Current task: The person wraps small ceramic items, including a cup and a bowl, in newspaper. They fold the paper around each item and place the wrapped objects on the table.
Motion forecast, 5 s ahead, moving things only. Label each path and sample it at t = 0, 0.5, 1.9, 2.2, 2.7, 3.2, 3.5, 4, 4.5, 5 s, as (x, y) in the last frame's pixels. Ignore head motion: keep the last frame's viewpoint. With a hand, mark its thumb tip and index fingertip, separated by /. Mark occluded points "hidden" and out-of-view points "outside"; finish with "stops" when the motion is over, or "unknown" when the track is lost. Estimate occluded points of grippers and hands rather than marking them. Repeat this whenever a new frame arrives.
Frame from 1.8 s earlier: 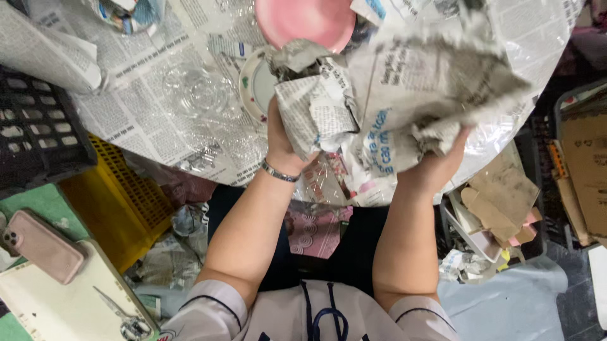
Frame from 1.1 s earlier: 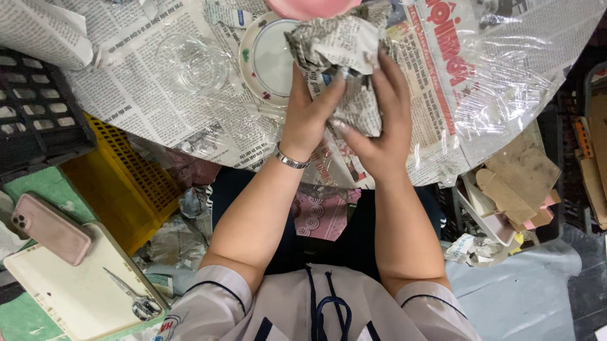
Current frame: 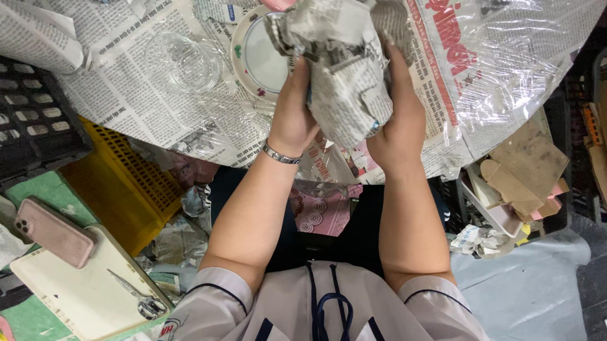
crumpled newspaper with blue lettering: (337, 68) (316, 69) (336, 57) (337, 59) (312, 64) (307, 72) (327, 72) (321, 55) (329, 47) (366, 52)
left hand: (297, 60)/(330, 44) (258, 65)/(313, 42) (293, 64)/(302, 45) (303, 72)/(311, 57) (282, 79)/(284, 61) (258, 84)/(264, 64) (286, 84)/(287, 72) (256, 58)/(246, 36) (247, 47)/(240, 20) (262, 57)/(217, 30)
right hand: (360, 92)/(391, 49) (370, 111)/(361, 81) (398, 87)/(375, 66) (391, 87)/(376, 68) (365, 93)/(350, 77) (399, 114)/(377, 84) (419, 124)/(412, 94) (450, 75)/(459, 81) (415, 100)/(419, 92) (484, 74)/(523, 56)

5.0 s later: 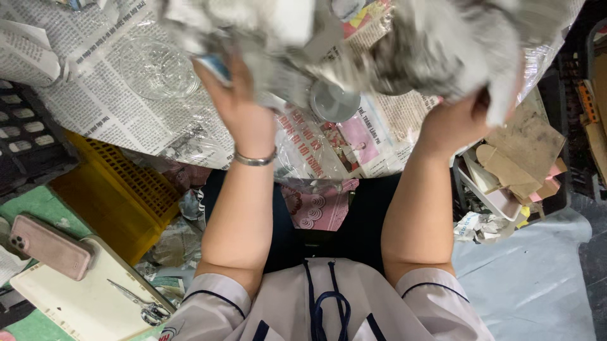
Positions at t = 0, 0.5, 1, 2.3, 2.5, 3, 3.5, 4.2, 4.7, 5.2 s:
crumpled newspaper with blue lettering: (346, 47) (340, 109) (334, 117) hidden hidden hidden hidden hidden hidden hidden
left hand: (241, 58)/(193, 33) (317, 95)/(313, 48) (334, 129)/(335, 82) outside unknown
right hand: (468, 63)/(506, 42) (309, 148)/(346, 95) (310, 168)/(323, 150) (305, 151)/(305, 116) (306, 146)/(295, 119) (307, 143)/(291, 127) (303, 148)/(287, 138) (298, 137)/(282, 119) (300, 100)/(291, 82) outside

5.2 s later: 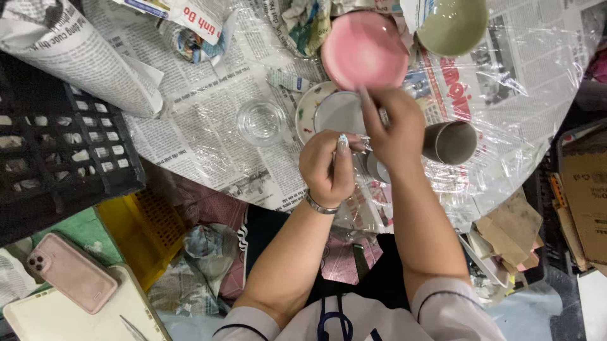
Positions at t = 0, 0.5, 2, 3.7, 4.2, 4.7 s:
tall brown ceramic cup: (450, 143) (450, 143) (440, 133) hidden hidden (511, 66)
green ceramic bowl: (452, 24) (452, 24) hidden hidden hidden (496, 64)
colorful newspaper wrapping: (303, 26) (299, 38) (321, 122) (335, 104) stops
left hand: (343, 137)/(353, 137) (326, 125)/(338, 124) (286, 131)/(306, 106) (296, 113)/(316, 95) stops
right hand: (363, 96)/(367, 94) (325, 14)/(338, 21) (419, 153)/(445, 133) unknown

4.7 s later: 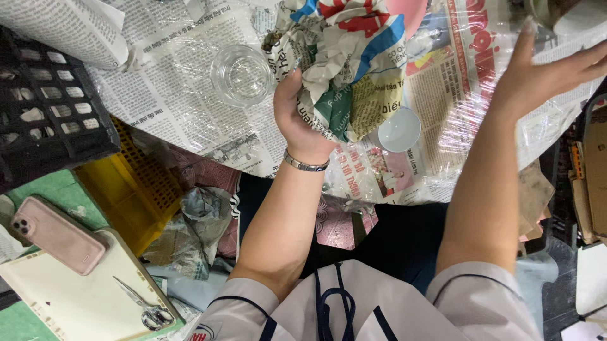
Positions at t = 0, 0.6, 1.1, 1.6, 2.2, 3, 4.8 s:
pink plate: (406, 11) (416, 21) (461, 26) hidden hidden hidden hidden
colorful newspaper wrapping: (340, 64) (336, 70) (341, 68) (330, 69) (333, 70) (332, 71) (326, 67)
left hand: (292, 78)/(318, 53) (290, 75)/(320, 50) (293, 73)/(320, 54) (281, 70)/(308, 44) (282, 68)/(310, 44) (283, 69)/(308, 45) (283, 71)/(306, 49)
right hand: (528, 15)/outside (416, 59)/(414, 37) (460, 57)/(462, 36) unknown

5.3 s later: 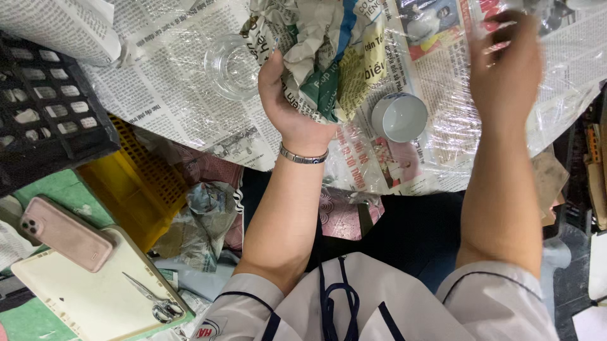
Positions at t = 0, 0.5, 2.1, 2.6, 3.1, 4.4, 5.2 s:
small white ceramic cup: (399, 117) (439, 83) hidden hidden hidden hidden hidden
colorful newspaper wrapping: (318, 55) (318, 55) (390, 204) (402, 184) (403, 82) (408, 67) (407, 67)
left hand: (271, 59)/(295, 36) (275, 57)/(301, 33) (364, 191)/(421, 168) (375, 170)/(433, 130) (360, 88)/(362, 48) (348, 52)/(352, 37) (321, 39)/(330, 37)
right hand: (470, 48)/(494, 18) (410, 108)/(439, 62) unknown

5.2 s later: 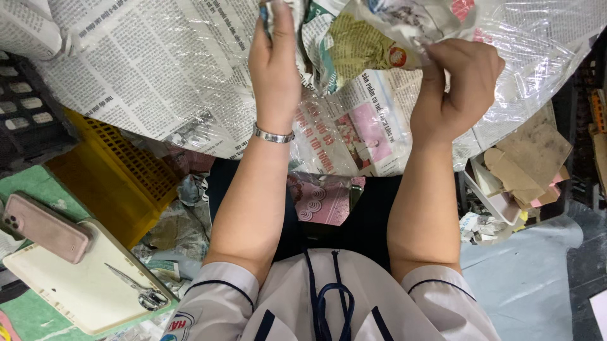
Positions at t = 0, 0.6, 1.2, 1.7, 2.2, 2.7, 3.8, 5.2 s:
colorful newspaper wrapping: (375, 38) (319, 59) (364, 68) (363, 82) (363, 84) (365, 83) (337, 73) (310, 63)
blue-rimmed fluted bowl: hidden (367, 35) (376, 97) (383, 98) (387, 96) (387, 96) (400, 109) (395, 73)
left hand: (278, 14)/(296, 13) (274, 16)/outside (322, 57)/(324, 49) (343, 119)/(320, 86) (340, 120)/(332, 106) (339, 120)/(330, 109) (305, 93)/(308, 97) (281, 89)/(289, 74)
right hand: (423, 50)/(431, 48) (363, 90)/(378, 45) (390, 102)/(384, 99) (382, 119)/(382, 108) (374, 121)/(379, 110) (375, 120)/(380, 116) (415, 119)/(411, 101) (399, 111)/(416, 87)

